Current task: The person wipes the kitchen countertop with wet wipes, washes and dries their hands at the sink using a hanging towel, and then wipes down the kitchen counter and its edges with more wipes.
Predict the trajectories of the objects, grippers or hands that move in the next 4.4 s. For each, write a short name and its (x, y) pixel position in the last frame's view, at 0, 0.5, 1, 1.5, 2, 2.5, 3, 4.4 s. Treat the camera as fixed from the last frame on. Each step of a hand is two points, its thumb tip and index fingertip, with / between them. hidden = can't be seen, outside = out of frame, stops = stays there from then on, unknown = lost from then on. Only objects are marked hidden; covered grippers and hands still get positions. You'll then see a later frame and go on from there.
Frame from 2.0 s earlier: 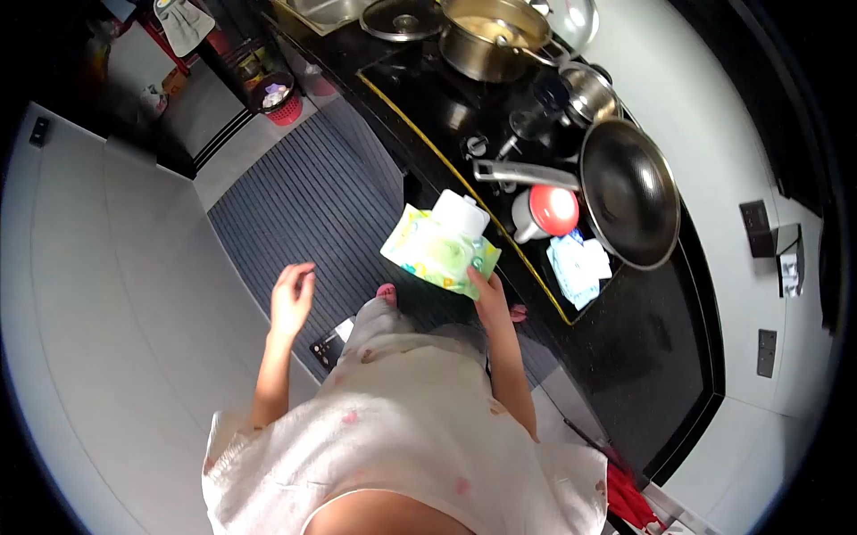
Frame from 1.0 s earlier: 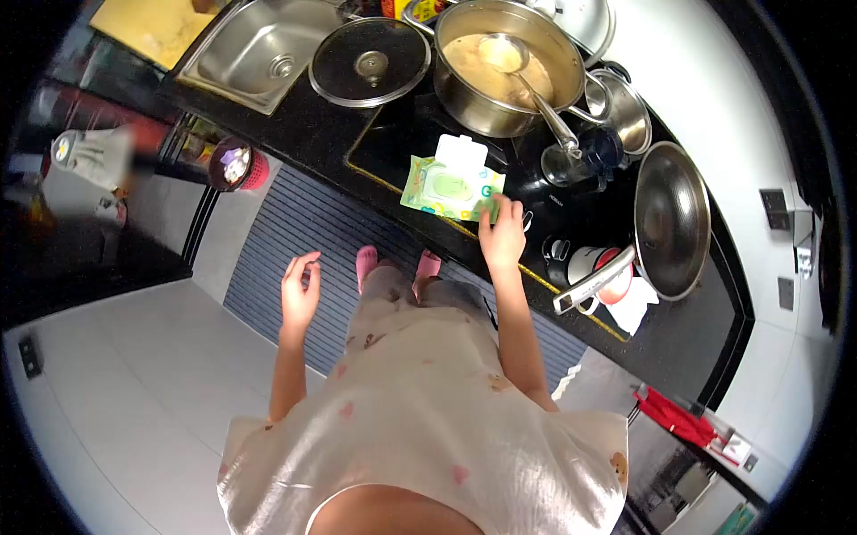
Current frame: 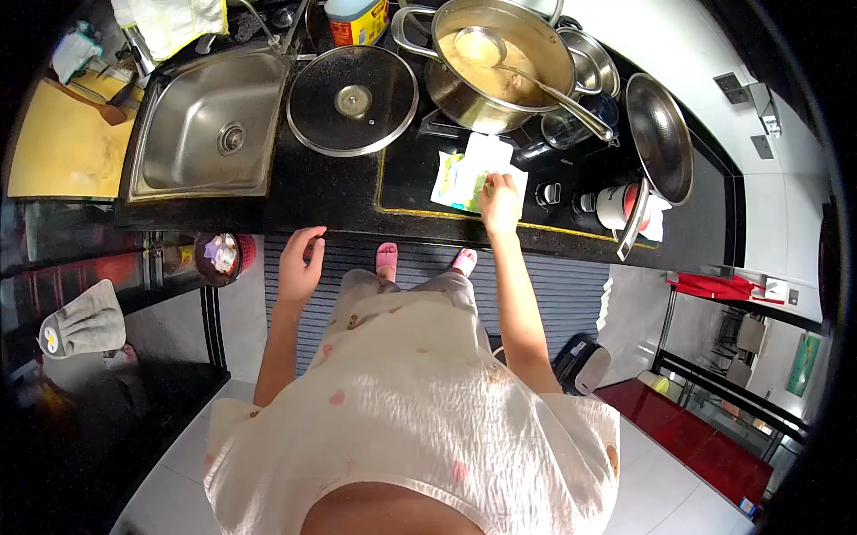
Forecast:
green wet wipes pack: (475, 183) (474, 187) (471, 181) (479, 191) (483, 207) (488, 187) stops
white wet wipe: hidden hidden hidden (489, 178) (502, 183) (449, 189) (376, 223) (356, 253)
left hand: (321, 241)/(322, 230) (347, 232)/(351, 222) (417, 219)/(424, 210) (443, 157)/(464, 168) (452, 178)/(470, 169) (410, 176)/(410, 166) (341, 188)/(349, 188) (324, 224)/(328, 229)
right hand: (486, 186)/(487, 182) (488, 190)/(487, 184) (499, 178)/(502, 178) (502, 171)/(496, 174) (544, 167)/(536, 166) (515, 191)/(507, 186) (419, 221)/(404, 211) (400, 232)/(390, 229)

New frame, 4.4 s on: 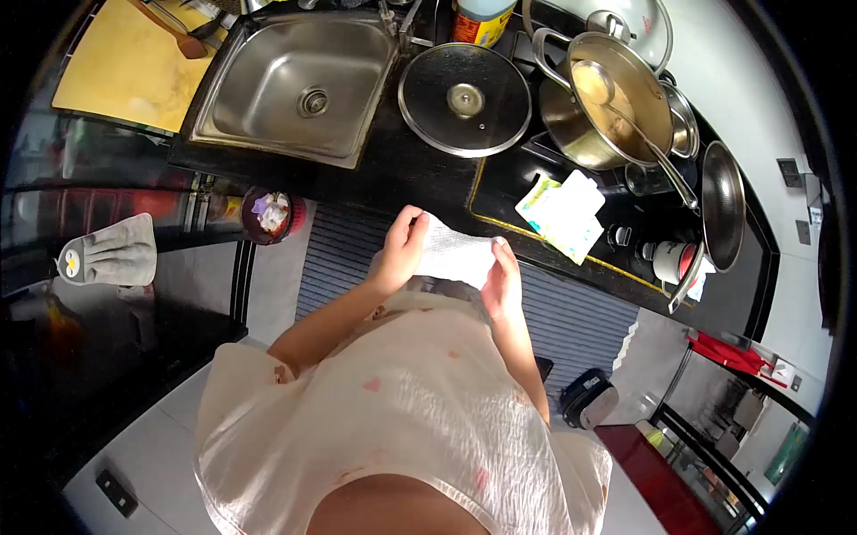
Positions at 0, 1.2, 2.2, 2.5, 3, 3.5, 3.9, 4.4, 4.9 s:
green wet wipes pack: (561, 218) (561, 218) (561, 218) (561, 218) (590, 216) (591, 219) (603, 223) stops
white wet wipe: (455, 254) (523, 222) (515, 203) stops
left hand: (426, 217)/(428, 223) (509, 179)/(506, 182) (481, 191)/(472, 169) (490, 205)/(491, 191) (592, 212)/(579, 207) (582, 204)/(571, 201) (589, 208)/(580, 201) (584, 208)/(574, 203) (575, 204)/(567, 202)
right hand: (500, 244)/(492, 239) (567, 223)/(564, 227) (552, 211)/(568, 204) (601, 236)/(606, 231) (599, 227)/(593, 213) (599, 230)/(588, 212) (609, 223)/(611, 217) (595, 215)/(597, 214) (589, 209)/(590, 208)

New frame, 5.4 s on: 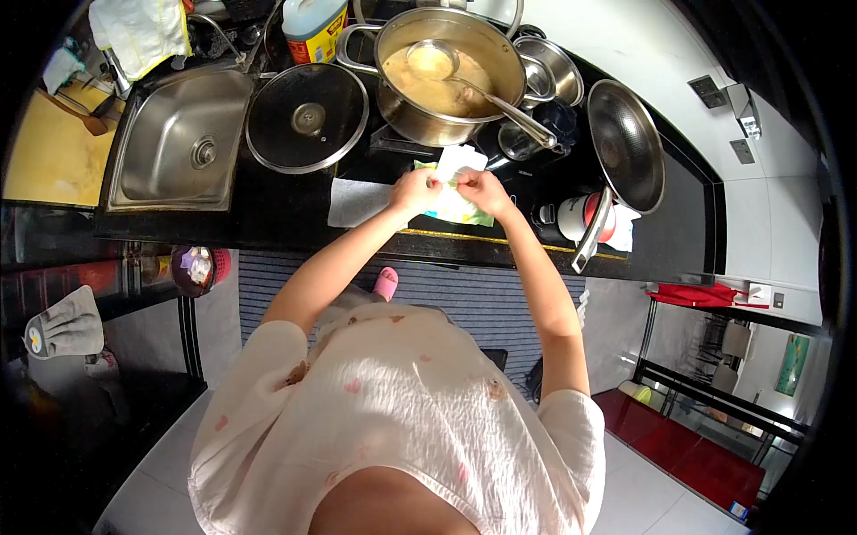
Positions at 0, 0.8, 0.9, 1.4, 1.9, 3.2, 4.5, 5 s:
white wet wipe: hidden (466, 178) (465, 184) (454, 202) (451, 209) (316, 191) (388, 253) (381, 284)
white wet wipe: hidden hidden hidden hidden hidden (457, 253) (496, 202) (496, 202)
left hand: (440, 184)/(433, 184) (447, 180)/(442, 179) (457, 175)/(457, 177) (449, 194)/(452, 195) (436, 199)/(442, 197) (267, 179)/(280, 174) (349, 237)/(363, 223) (323, 257)/(326, 270)
right hand: (458, 189)/(459, 188) (495, 180)/(489, 175) (493, 185)/(489, 179) (479, 197)/(476, 192) (482, 210)/(479, 208) (477, 245)/(469, 235) (431, 249)/(423, 235) (427, 271)/(426, 254)

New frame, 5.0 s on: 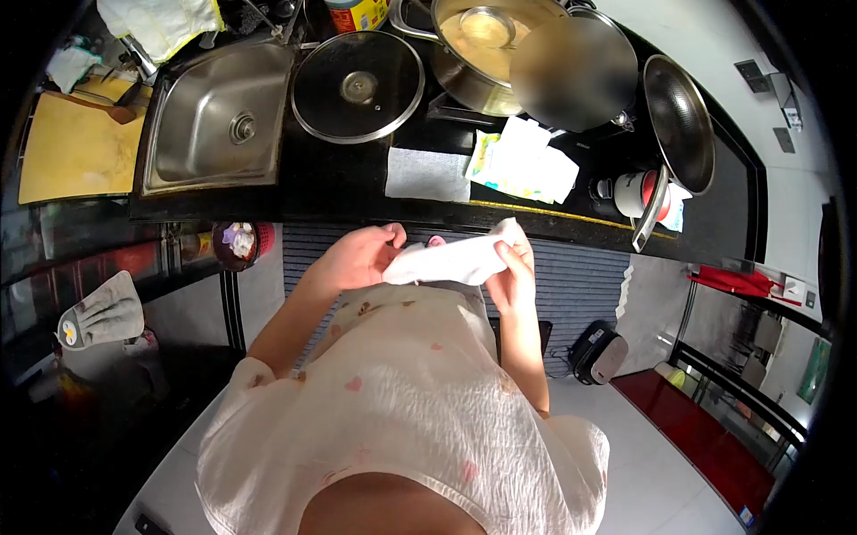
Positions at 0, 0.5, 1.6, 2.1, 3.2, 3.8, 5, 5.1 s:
white wet wipe: (453, 259) (428, 261) (401, 209) (425, 178) (420, 171) (425, 171) (412, 166) (412, 166)
left hand: (389, 231)/(392, 244) (366, 248)/(369, 244) (361, 213)/(370, 173) (388, 187)/(392, 155) (386, 172)/(393, 150) (396, 180)/(403, 165) (191, 193)/(191, 184) (171, 185)/(171, 176)
right hand: (501, 247)/(499, 229) (483, 259)/(482, 234) (443, 227)/(449, 201) (466, 199)/(462, 161) (455, 196)/(460, 164) (460, 174)/(460, 158) (227, 148)/(230, 144) (216, 95)/(219, 83)

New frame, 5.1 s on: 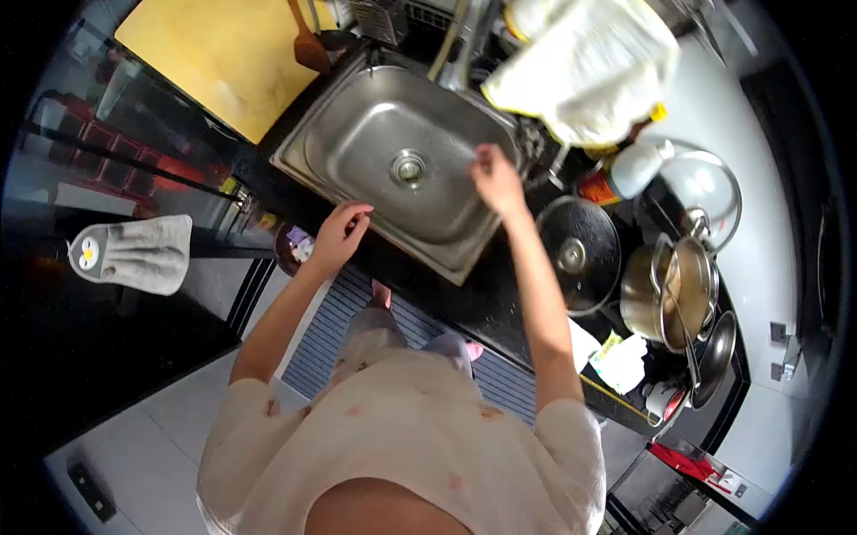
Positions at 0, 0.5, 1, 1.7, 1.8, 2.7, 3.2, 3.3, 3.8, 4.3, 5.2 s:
left hand: (366, 221)/(370, 210) (345, 171)/(348, 164) (427, 150)/(430, 154) (447, 156)/(439, 172) (445, 159)/(437, 170) (437, 178)/(443, 166) (441, 177)/(434, 176) (437, 177)/(434, 177) (413, 171)/(416, 162) (404, 161)/(407, 150) (436, 137)/(439, 137)
right hand: (474, 168)/(480, 154) (485, 80)/(495, 79) (478, 108)/(494, 99) (462, 194)/(463, 192) (461, 193)/(462, 191) (460, 202)/(459, 199) (460, 203)/(461, 199) (459, 198)/(460, 194) (438, 133)/(440, 138) (433, 119)/(434, 106) (426, 168)/(429, 150)

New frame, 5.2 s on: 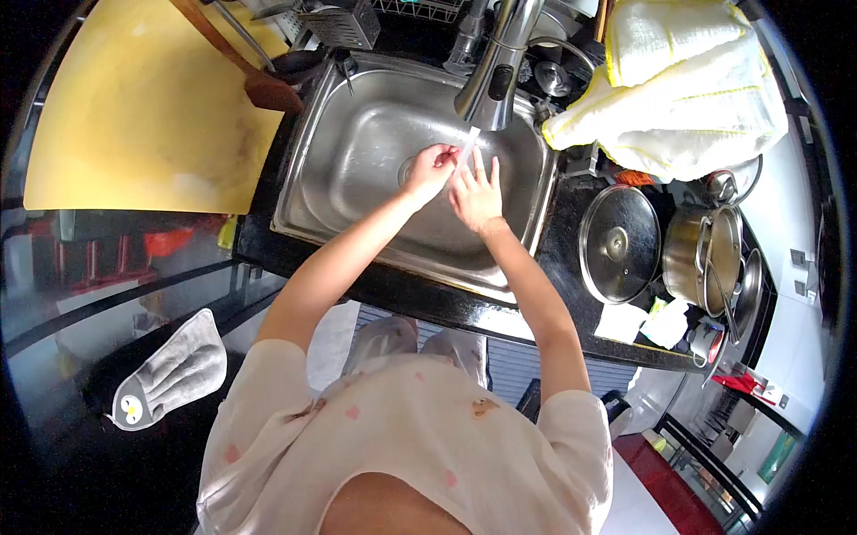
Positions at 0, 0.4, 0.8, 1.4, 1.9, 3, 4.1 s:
left hand: (457, 156)/(459, 154) (460, 168)/(457, 162) (468, 171)/(469, 163) (453, 160)/(452, 145) (440, 176)/(459, 160) (444, 187)/(445, 174) (453, 170)/(455, 170)
right hand: (453, 191)/(450, 169) (463, 204)/(452, 179) (444, 197)/(431, 159) (428, 185)/(423, 143) (424, 200)/(400, 158) (415, 195)/(396, 163) (452, 170)/(462, 132)

